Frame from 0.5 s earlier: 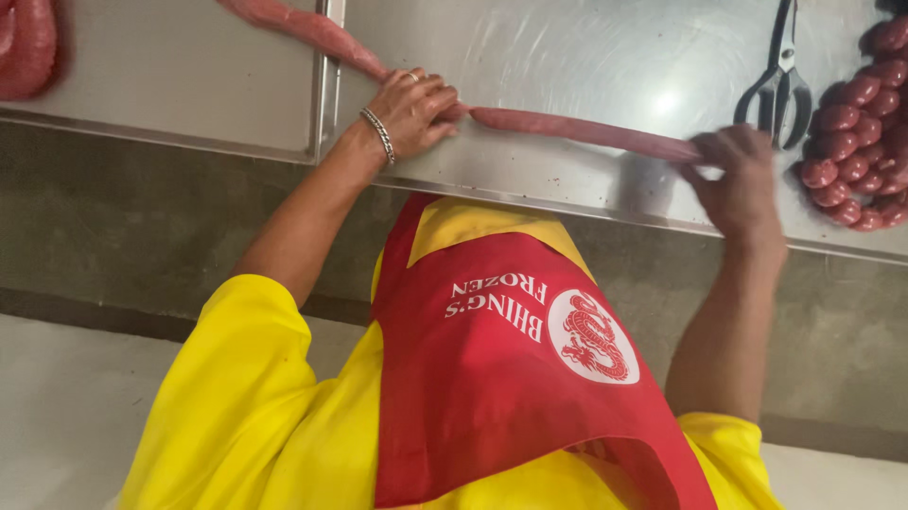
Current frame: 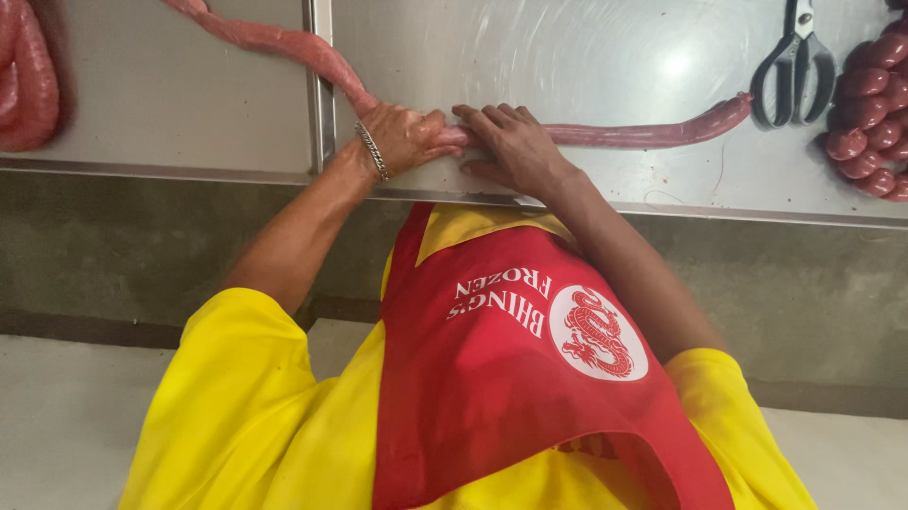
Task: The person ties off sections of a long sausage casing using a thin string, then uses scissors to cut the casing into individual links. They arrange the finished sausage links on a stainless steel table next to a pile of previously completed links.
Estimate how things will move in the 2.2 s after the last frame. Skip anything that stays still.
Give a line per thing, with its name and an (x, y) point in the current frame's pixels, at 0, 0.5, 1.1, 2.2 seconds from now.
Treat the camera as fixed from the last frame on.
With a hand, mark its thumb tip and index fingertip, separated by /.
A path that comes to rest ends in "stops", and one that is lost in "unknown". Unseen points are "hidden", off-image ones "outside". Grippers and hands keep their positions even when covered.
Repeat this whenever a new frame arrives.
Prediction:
long pink stuffed sausage casing: (451, 137) (448, 142) (459, 129) (390, 179)
left hand: (457, 151)/(431, 130) (457, 153)/(436, 141) (349, 114)/(339, 92) (400, 188)/(380, 186)
right hand: (467, 169)/(460, 109) (457, 141)/(472, 134) (568, 148)/(579, 148) (399, 193)/(407, 170)

